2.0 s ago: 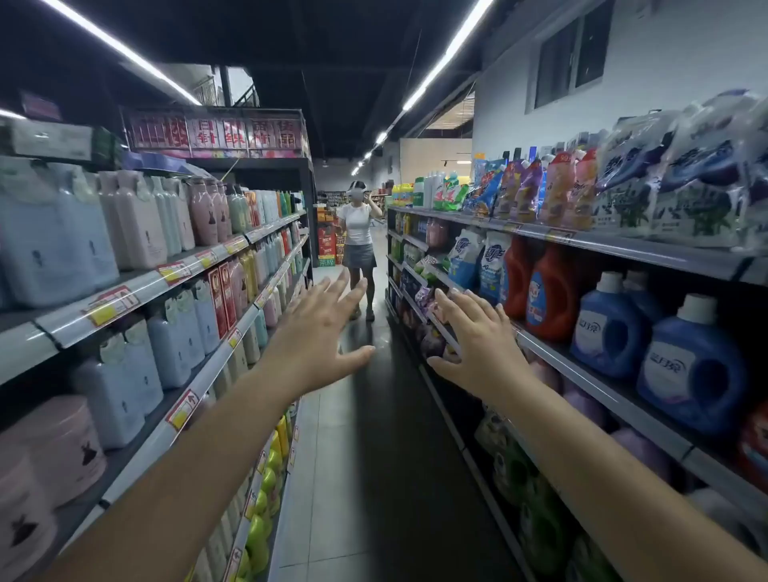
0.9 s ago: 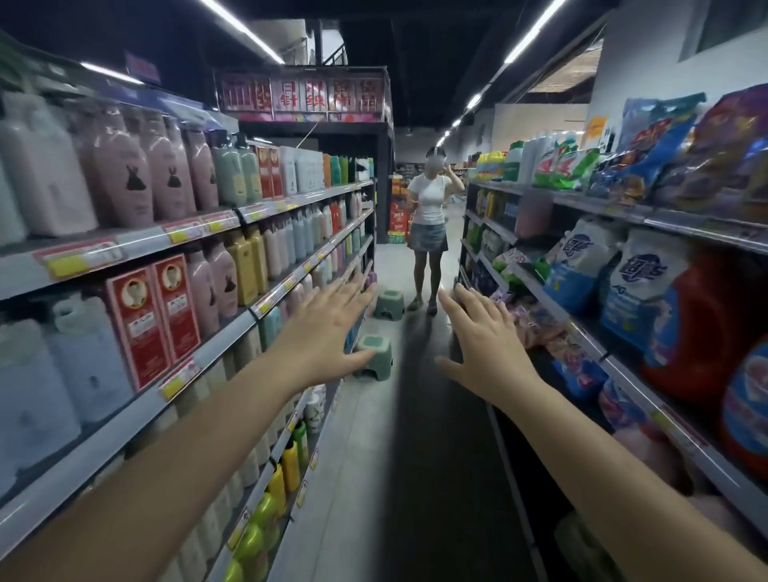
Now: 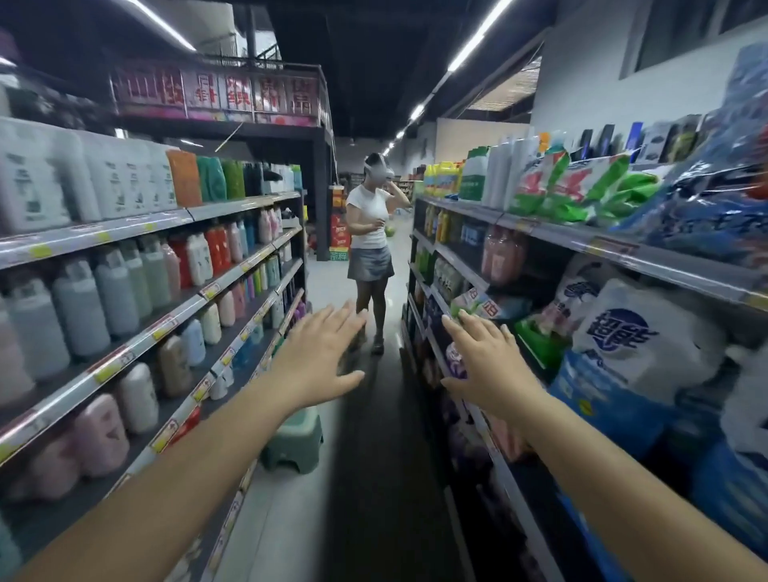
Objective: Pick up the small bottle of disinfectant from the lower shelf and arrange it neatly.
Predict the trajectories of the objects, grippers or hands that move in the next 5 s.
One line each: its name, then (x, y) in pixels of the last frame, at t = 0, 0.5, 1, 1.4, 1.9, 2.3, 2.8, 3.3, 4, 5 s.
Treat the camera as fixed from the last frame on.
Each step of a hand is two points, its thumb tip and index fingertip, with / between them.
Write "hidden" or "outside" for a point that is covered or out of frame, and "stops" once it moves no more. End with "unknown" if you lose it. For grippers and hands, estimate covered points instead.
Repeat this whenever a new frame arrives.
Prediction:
left hand: (369, 365)/(367, 303) (370, 287)/(369, 254) (383, 261)/(385, 238) (393, 247)/(394, 229) (399, 243)/(402, 229) (416, 255)/(422, 243) (432, 279)/(442, 269) (434, 288)/(446, 280) (440, 290)/(452, 284) (440, 282)/(446, 279)
right hand: (439, 374)/(443, 307) (409, 302)/(409, 265) (410, 277)/(413, 253) (412, 259)/(412, 242) (412, 253)/(415, 238) (427, 266)/(433, 254) (435, 285)/(442, 276) (438, 289)/(451, 282) (442, 288)/(456, 284) (440, 281)/(453, 280)

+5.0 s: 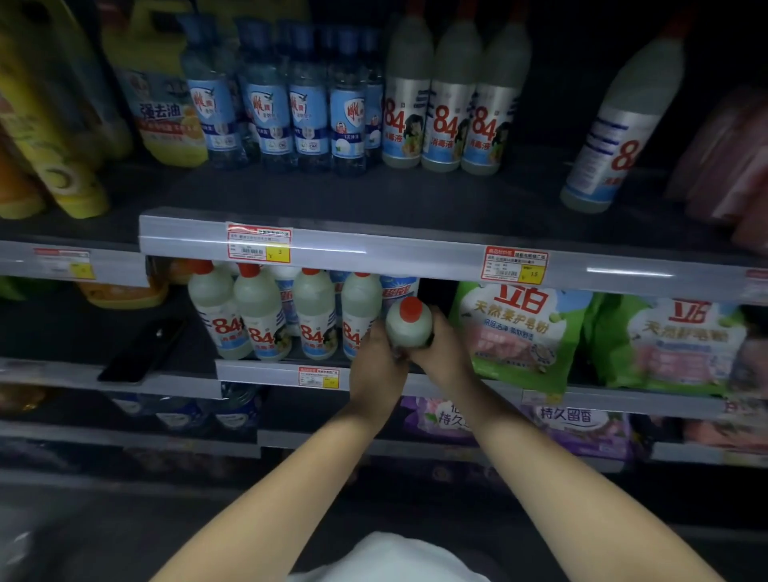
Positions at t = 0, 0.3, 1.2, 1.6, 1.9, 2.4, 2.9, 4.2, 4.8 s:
small red-capped 84 disinfectant bottle: (409, 326) (407, 311) (492, 116) (502, 128) (495, 126) (506, 121) (508, 120) (503, 107) (505, 93)
left hand: (403, 350)/(395, 324) (394, 337)/(385, 311) (462, 176)/(444, 133) (483, 169)/(479, 128) (483, 185)/(477, 114) (488, 182)/(487, 144) (493, 173)/(495, 164) (473, 176)/(485, 123) (344, 340)/(354, 317)
right hand: (392, 347)/(412, 308) (391, 340)/(406, 289) (455, 174)/(486, 94) (476, 165)/(504, 109) (476, 173)/(503, 131) (495, 171)/(516, 146) (501, 176)/(516, 155) (493, 179)/(505, 126) (393, 319)/(386, 307)

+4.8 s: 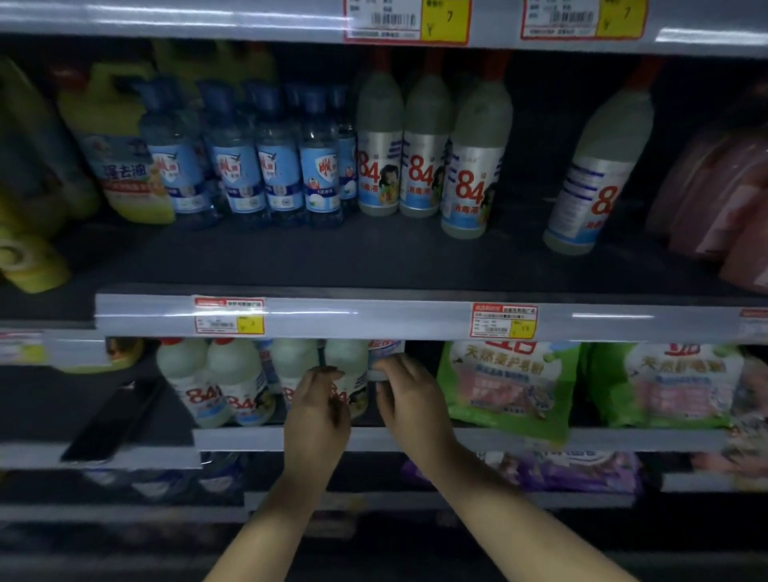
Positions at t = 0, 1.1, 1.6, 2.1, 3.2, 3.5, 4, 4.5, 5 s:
small red-capped 84 disinfectant bottle: (348, 374) (341, 391) (308, 367) (351, 192) (430, 183) (433, 173) (430, 170) stops
left hand: (332, 403)/(341, 377) (352, 417)/(331, 385) (321, 400)/(294, 376) (365, 258)/(311, 195) (429, 247)/(416, 182) (434, 241)/(422, 195) (413, 238)/(412, 209) (422, 238)/(424, 207) (405, 239)/(418, 219)
right hand: (382, 382)/(373, 368) (323, 413)/(340, 361) (285, 401)/(304, 329) (294, 250)/(347, 127) (417, 234)/(439, 197) (426, 224)/(443, 201) (435, 221)/(442, 202) (428, 228)/(452, 179) (436, 225)/(431, 222)

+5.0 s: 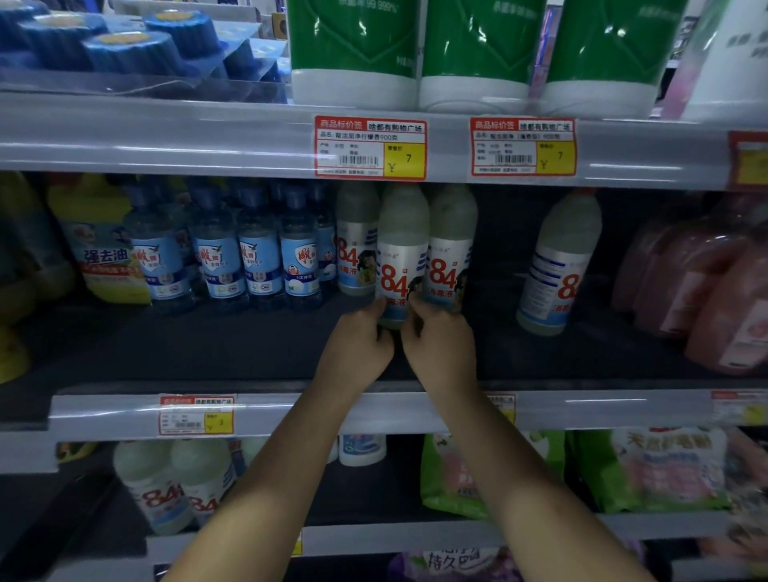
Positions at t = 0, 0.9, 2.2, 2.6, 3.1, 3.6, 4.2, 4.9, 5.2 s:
small red-capped 84 disinfectant bottle: hidden hidden (268, 460) (270, 457) (218, 489) (255, 314) (340, 275) (336, 272) (343, 257)
left hand: (380, 325)/(393, 304) (396, 329)/(387, 281) (291, 471)/(256, 436) (294, 466)/(259, 441) (255, 519)/(209, 461) (303, 359)/(230, 296) (375, 287)/(328, 253) (360, 327)/(329, 282) (363, 301)/(324, 270)
right hand: (410, 312)/(406, 307) (397, 325)/(400, 290) (280, 492)/(278, 420) (285, 492)/(286, 417) (233, 514)/(238, 445) (278, 359)/(295, 278) (367, 312)/(370, 251) (373, 335)/(364, 273) (365, 348)/(360, 276)

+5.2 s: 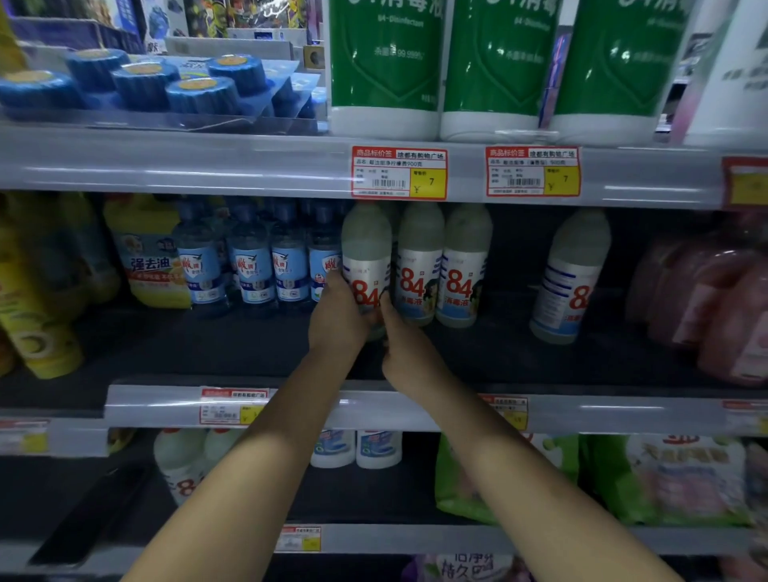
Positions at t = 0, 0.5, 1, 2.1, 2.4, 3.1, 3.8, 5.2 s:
small red-capped 84 disinfectant bottle: (223, 446) (223, 446) (223, 446) (223, 446) (223, 446) (233, 460) (241, 466) (393, 285)
left hand: (383, 308)/(348, 278) (374, 312)/(354, 282) (367, 302)/(358, 302) (307, 367)/(284, 320) (236, 482)/(230, 444) (240, 435)/(224, 428) (251, 451)/(247, 433) (384, 350)/(371, 294)
right hand: (384, 351)/(381, 284) (387, 346)/(377, 292) (382, 351)/(375, 293) (353, 360)/(342, 321) (273, 484)/(257, 484) (264, 474)/(249, 448) (239, 501)/(249, 449) (365, 316)/(392, 269)

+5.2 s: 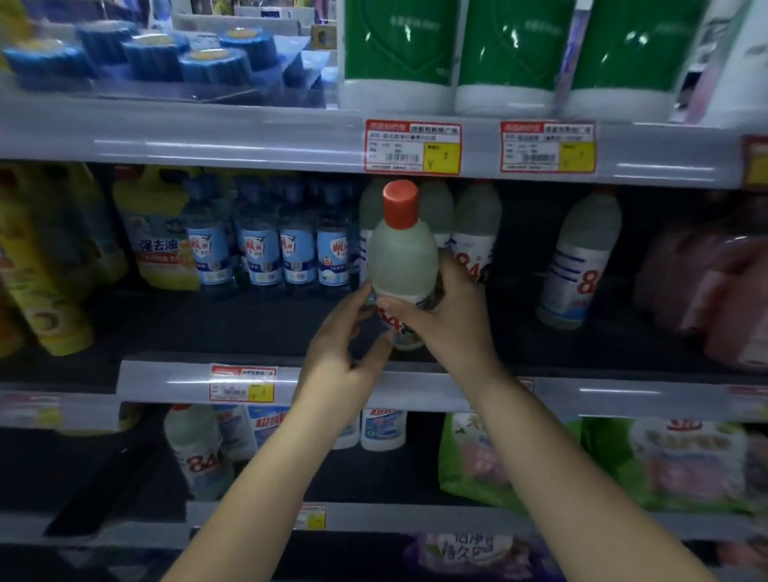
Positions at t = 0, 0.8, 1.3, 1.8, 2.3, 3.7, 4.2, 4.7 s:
small red-capped 84 disinfectant bottle: (402, 266) (376, 254) stops
small red-capped 84 disinfectant bottle: (198, 450) (198, 450) (198, 450) (198, 450) (195, 440) (356, 269) (441, 271) (435, 257)
left hand: (393, 330)/(380, 275) (387, 313)/(363, 252) (388, 304)/(363, 249) (262, 400)/(250, 365) (225, 425)/(174, 425) (366, 288)/(331, 238) (432, 302)/(423, 256) (422, 316)/(414, 278)
right hand: (375, 296)/(401, 251) (361, 272)/(382, 249) (360, 286)/(385, 252) (324, 326)/(338, 290) (257, 442)/(245, 430) (323, 359)/(362, 288) (411, 313)/(443, 264) (410, 290)/(446, 259)

